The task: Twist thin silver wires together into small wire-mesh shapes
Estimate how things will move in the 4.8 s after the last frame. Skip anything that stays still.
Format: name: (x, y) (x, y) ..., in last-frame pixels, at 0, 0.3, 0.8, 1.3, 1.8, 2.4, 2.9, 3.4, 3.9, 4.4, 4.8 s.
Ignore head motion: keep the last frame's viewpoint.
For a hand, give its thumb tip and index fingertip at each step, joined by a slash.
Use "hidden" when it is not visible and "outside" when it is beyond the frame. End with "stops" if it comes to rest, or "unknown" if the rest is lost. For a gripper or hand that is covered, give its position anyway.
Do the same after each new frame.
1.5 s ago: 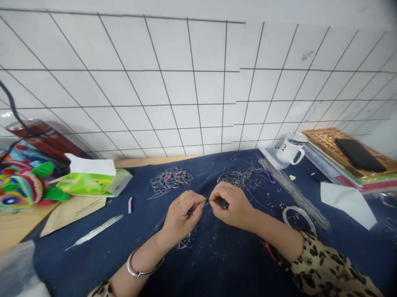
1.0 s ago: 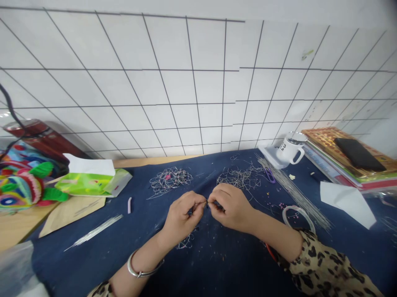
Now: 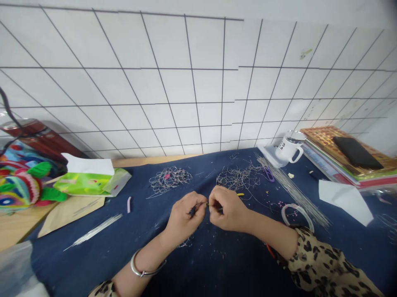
right hand: (216, 206)/(214, 205) (217, 204)/(216, 203) (219, 196)/(218, 197) (214, 201)/(213, 204) (216, 203)/(216, 207) (217, 204)/(216, 206) (215, 201)/(214, 203) (214, 202)/(213, 205) (217, 196)/(215, 199) (213, 201)/(213, 204) (215, 203)/(214, 205)

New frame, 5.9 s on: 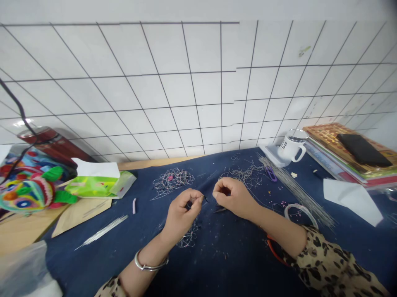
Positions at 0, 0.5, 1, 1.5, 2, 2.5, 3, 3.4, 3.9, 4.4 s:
small twisted silver wire piece: (205, 198) (208, 199) (209, 199) (208, 199) (208, 200) (210, 206) (207, 202) stops
left hand: (200, 198)/(202, 200) (202, 203)/(206, 204) (202, 203)/(205, 205) (200, 201)/(202, 204) (203, 200)/(204, 204) (208, 206)/(208, 209) (204, 202)/(205, 206) (205, 205)/(208, 208) (202, 202)/(206, 205) (203, 202)/(210, 201)
right hand: (218, 196)/(218, 198) (212, 202)/(212, 205) (215, 201)/(215, 201) (216, 198)/(216, 199) (217, 198)/(219, 200) (216, 196)/(218, 197) (213, 201)/(213, 202) (217, 203)/(214, 207) stops

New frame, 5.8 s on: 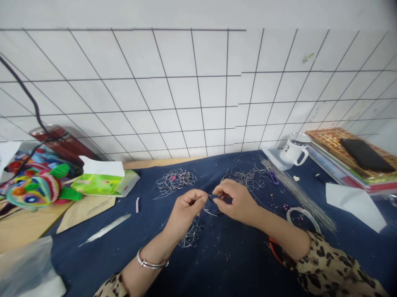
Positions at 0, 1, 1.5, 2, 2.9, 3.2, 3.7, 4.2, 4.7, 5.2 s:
left hand: (206, 197)/(208, 200) (206, 200)/(208, 200) (204, 201)/(208, 199) (202, 204)/(206, 202) (205, 208)/(209, 209) (207, 210)/(210, 209) (206, 210)/(210, 209) (206, 205)/(208, 203) (211, 203)/(213, 205) (212, 201)/(213, 203)
right hand: (218, 200)/(216, 198) (221, 200)/(221, 203) (223, 199)/(221, 202) (218, 200)/(220, 202) (216, 204)/(215, 207) (217, 203)/(216, 207) (215, 205)/(216, 208) (215, 200)/(214, 199) stops

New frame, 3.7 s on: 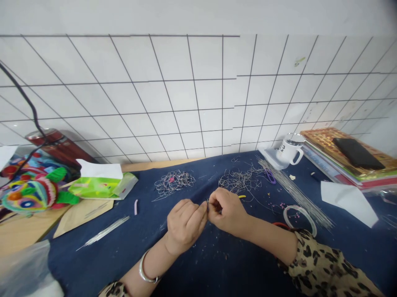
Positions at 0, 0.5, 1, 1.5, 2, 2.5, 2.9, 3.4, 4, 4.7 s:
small twisted silver wire piece: (207, 203) (207, 200) (209, 201) (211, 200) (210, 200) (209, 203) (211, 202) (213, 210) (211, 206) (209, 203)
left hand: (204, 209)/(208, 208) (204, 204)/(206, 202) (209, 202)/(211, 205) (209, 200)/(210, 203) (207, 199)/(208, 203) (209, 203)/(210, 206) (209, 203)/(208, 201) (209, 205)/(208, 199) (207, 202)/(204, 198) (209, 201)/(208, 201)
right hand: (213, 204)/(213, 207) (213, 199)/(212, 199) (212, 199)/(214, 200) (213, 201)/(212, 198) (215, 197)/(211, 197) (214, 200)/(213, 202) (215, 202)/(215, 204) (218, 210)/(216, 209) (220, 198)/(217, 200) (215, 198)/(214, 202)

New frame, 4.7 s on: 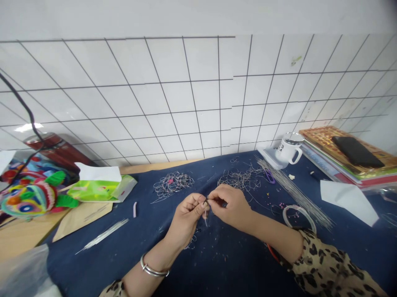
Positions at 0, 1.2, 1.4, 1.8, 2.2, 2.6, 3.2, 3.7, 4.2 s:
small twisted silver wire piece: (207, 205) (205, 207) (206, 207) (209, 211) (201, 206) (203, 206) (206, 206) (205, 206) (212, 213)
left hand: (206, 203)/(205, 203) (205, 204)/(205, 207) (206, 208)/(206, 209) (206, 210)/(207, 212) (202, 204)/(202, 203) (205, 205)/(203, 206) (205, 204)/(204, 206) (205, 204)/(206, 210) (206, 213)/(211, 216)

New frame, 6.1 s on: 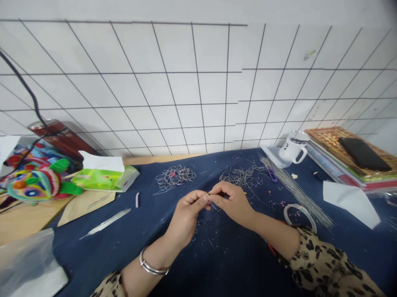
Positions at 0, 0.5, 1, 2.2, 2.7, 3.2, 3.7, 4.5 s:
small twisted silver wire piece: (210, 197) (200, 210) (197, 211) (197, 215) (191, 219) (190, 220) (190, 215) (188, 221)
left hand: (209, 195)/(210, 199) (194, 211)/(193, 217) (179, 224)/(182, 226) (177, 224)/(182, 220) (174, 222)/(177, 220) (181, 225)/(183, 223) (174, 222)/(175, 222) (181, 226)/(183, 222)
right hand: (210, 195)/(211, 197) (206, 208)/(206, 210) (201, 212)/(201, 209) (205, 214)/(197, 215) (193, 221)/(191, 223) (194, 219)/(192, 222) (195, 217)/(194, 219) (191, 220)/(193, 222)

